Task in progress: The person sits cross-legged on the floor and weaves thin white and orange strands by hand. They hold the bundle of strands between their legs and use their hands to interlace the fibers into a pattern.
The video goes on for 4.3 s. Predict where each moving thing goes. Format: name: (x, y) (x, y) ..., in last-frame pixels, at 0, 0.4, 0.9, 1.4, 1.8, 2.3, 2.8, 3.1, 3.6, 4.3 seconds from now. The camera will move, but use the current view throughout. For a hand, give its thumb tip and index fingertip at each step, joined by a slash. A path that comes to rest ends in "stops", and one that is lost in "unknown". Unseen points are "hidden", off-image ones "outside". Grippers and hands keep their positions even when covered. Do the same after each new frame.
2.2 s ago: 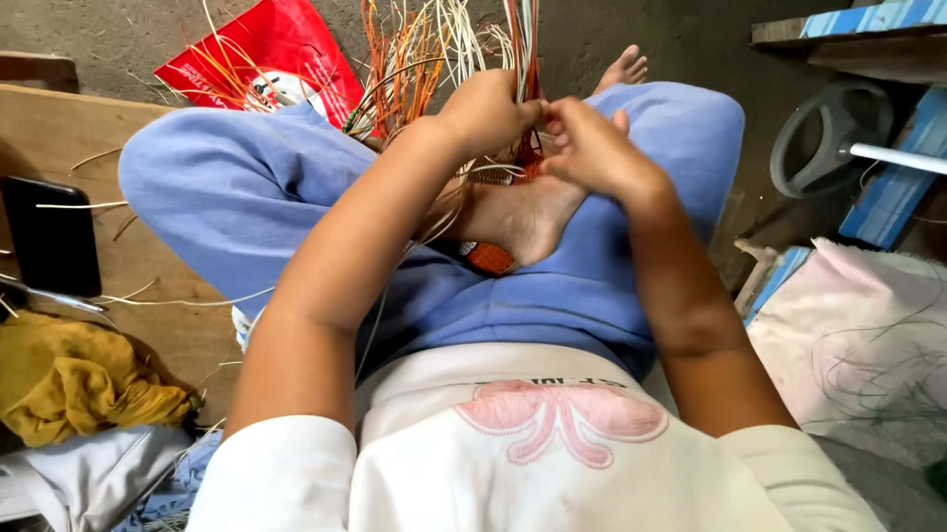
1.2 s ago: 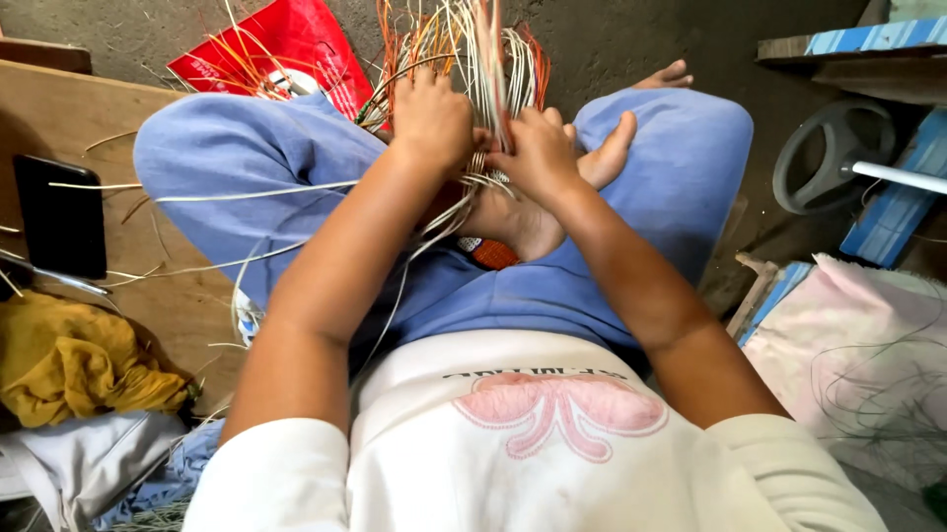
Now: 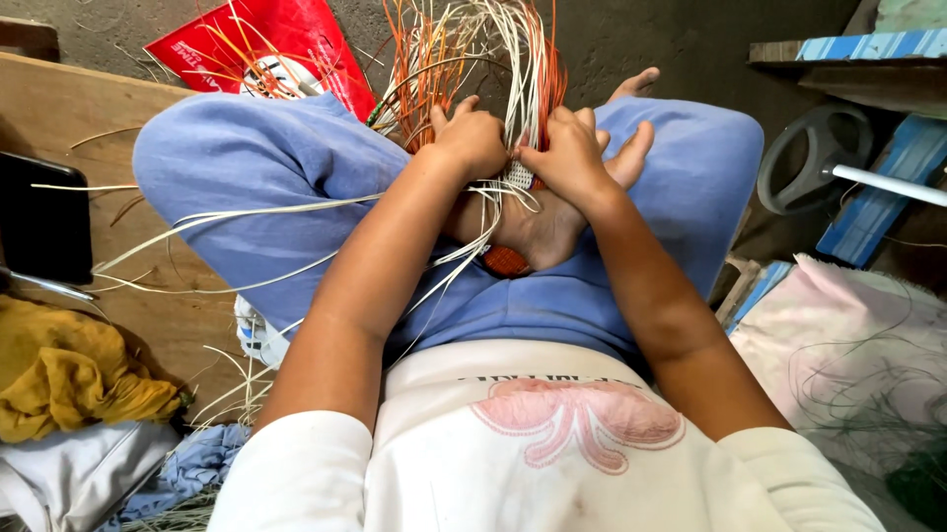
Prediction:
white and orange strand weaving: (518, 140) (519, 145) (522, 141) (527, 149) (531, 155) (528, 147) (527, 156) (526, 158) (535, 166) (535, 161)
left hand: (505, 147)/(503, 148) (489, 153)/(502, 153) (512, 156)/(508, 152) (503, 161)/(516, 158) (504, 167)/(513, 161) (513, 156)/(520, 159) (513, 162)/(518, 163) (507, 165)/(517, 160) (515, 164)/(527, 159) (511, 169)/(527, 158)
right hand: (511, 151)/(538, 147) (600, 131)/(593, 89) (513, 153)/(537, 136) (523, 182)/(541, 170) (534, 107)/(547, 103) (524, 157)/(542, 149) (521, 177)/(553, 164) (518, 188)/(543, 168) (546, 106)/(556, 96) (538, 129)/(559, 119)

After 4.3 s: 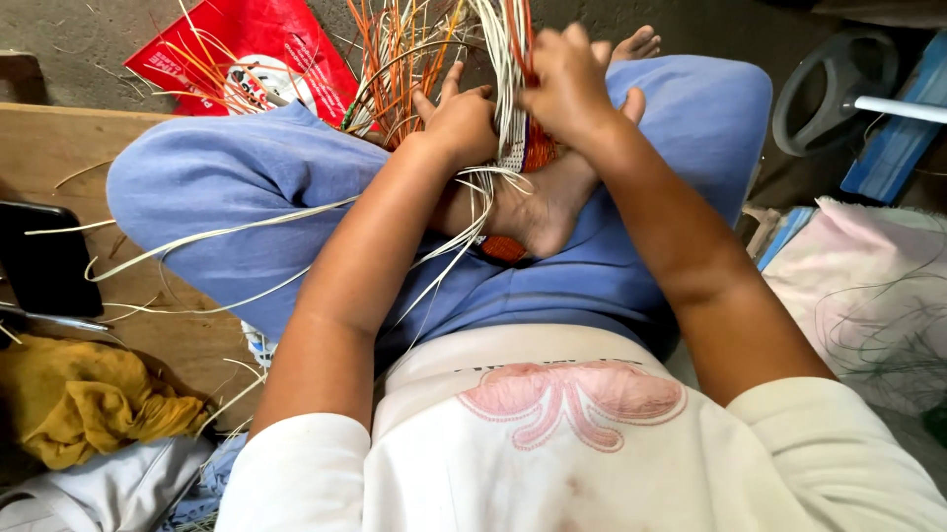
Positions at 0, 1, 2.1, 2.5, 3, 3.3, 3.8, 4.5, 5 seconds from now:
left hand: (486, 142)/(503, 128) (499, 140)/(507, 125) (496, 130)/(515, 119) (494, 138)/(506, 124) (477, 144)/(497, 138) (496, 136)/(506, 125) (485, 142)/(505, 135) (519, 142)/(526, 122) (517, 140)/(526, 119)
right hand: (511, 96)/(532, 82) (514, 132)/(519, 130) (510, 135)/(527, 132) (524, 164)/(520, 136) (520, 87)/(532, 74) (518, 140)/(541, 134) (531, 95)/(543, 94) (517, 150)/(536, 147) (530, 120)/(552, 110)

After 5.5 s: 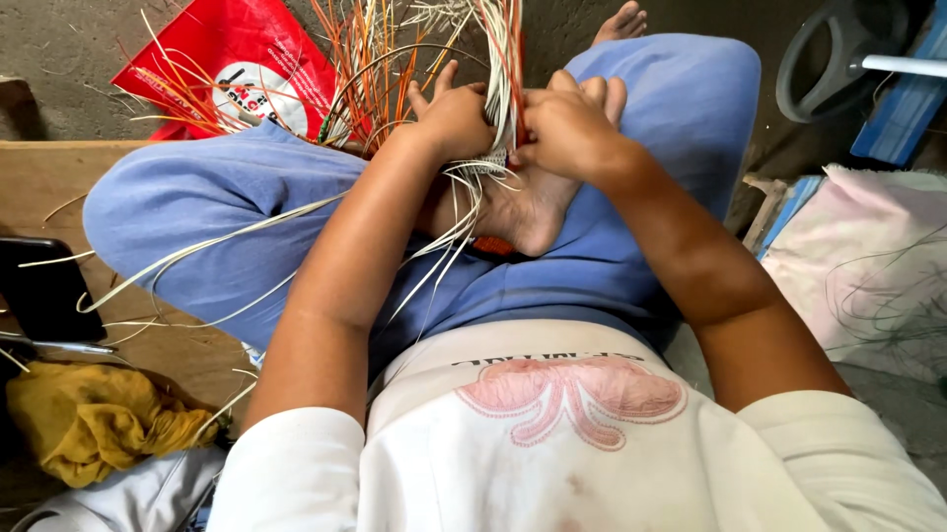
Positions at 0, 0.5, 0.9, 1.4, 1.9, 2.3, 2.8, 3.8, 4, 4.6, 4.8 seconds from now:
left hand: (485, 131)/(495, 115) (512, 133)/(509, 112) (510, 139)/(510, 112) (500, 139)/(506, 122) (511, 135)/(510, 110) (521, 140)/(519, 114) (499, 130)/(499, 109) (517, 140)/(523, 118) (491, 141)/(513, 122) (493, 134)/(493, 98) (498, 135)/(499, 107)
right hand: (513, 156)/(522, 139) (512, 130)/(530, 117) (518, 140)/(534, 142) (519, 96)/(544, 100) (519, 119)/(542, 130) (525, 154)/(538, 154) (531, 125)/(544, 137) (527, 134)/(534, 137) (519, 84)/(526, 85) (514, 136)/(542, 134) (526, 135)/(543, 140)

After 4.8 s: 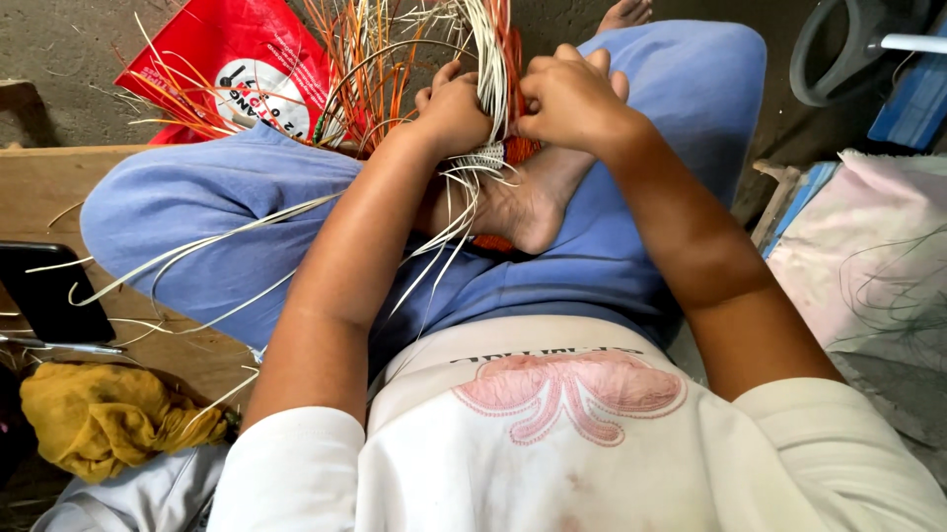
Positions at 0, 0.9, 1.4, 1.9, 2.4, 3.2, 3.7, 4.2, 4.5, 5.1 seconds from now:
right hand: (523, 121)/(541, 126) (518, 111)/(544, 113) (531, 126)/(543, 129) (515, 119)/(536, 121) (516, 137)/(539, 134) (529, 109)/(543, 112) (524, 111)/(539, 117) (521, 139)/(540, 140) (516, 69)/(529, 64) (518, 137)/(538, 132)

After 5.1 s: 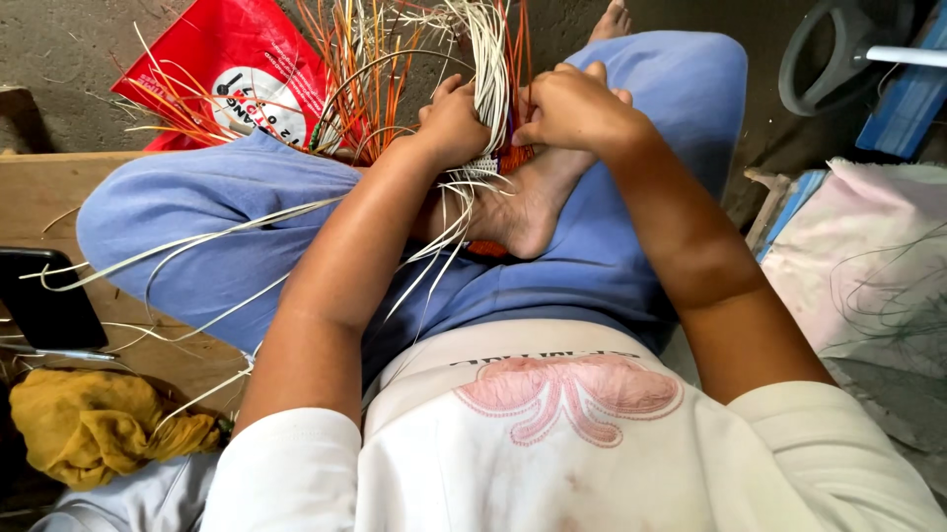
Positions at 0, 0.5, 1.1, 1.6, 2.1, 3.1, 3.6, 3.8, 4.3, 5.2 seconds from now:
left hand: (484, 130)/(492, 103) (507, 139)/(503, 107) (492, 129)/(501, 103) (507, 130)/(495, 105) (501, 128)/(498, 101) (496, 127)/(495, 108) (501, 128)/(496, 104) (499, 127)/(502, 104) (500, 130)/(508, 98) (500, 128)/(490, 127)
right hand: (512, 141)/(532, 137) (521, 146)/(532, 142) (522, 121)/(531, 115) (521, 138)/(525, 139) (527, 113)/(528, 109) (539, 122)/(541, 124) (540, 115)/(535, 109) (539, 106)/(527, 108) (534, 110)/(525, 109) (537, 137)/(529, 138)

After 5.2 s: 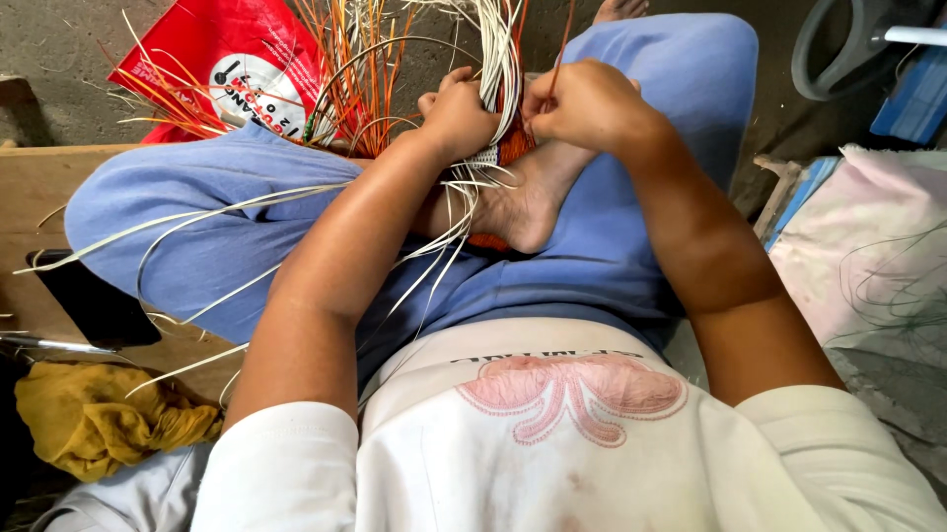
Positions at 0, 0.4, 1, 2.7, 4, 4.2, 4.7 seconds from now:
left hand: (502, 115)/(492, 114) (512, 117)/(504, 90) (523, 125)/(513, 98) (513, 118)/(509, 102) (505, 115)/(506, 104) stops
right hand: (540, 125)/(532, 126) (537, 121)/(524, 130) (550, 21)/(542, 27) (545, 57)/(537, 60) (536, 113)/(534, 110) (533, 106)/(525, 103) (530, 140)/(517, 89)

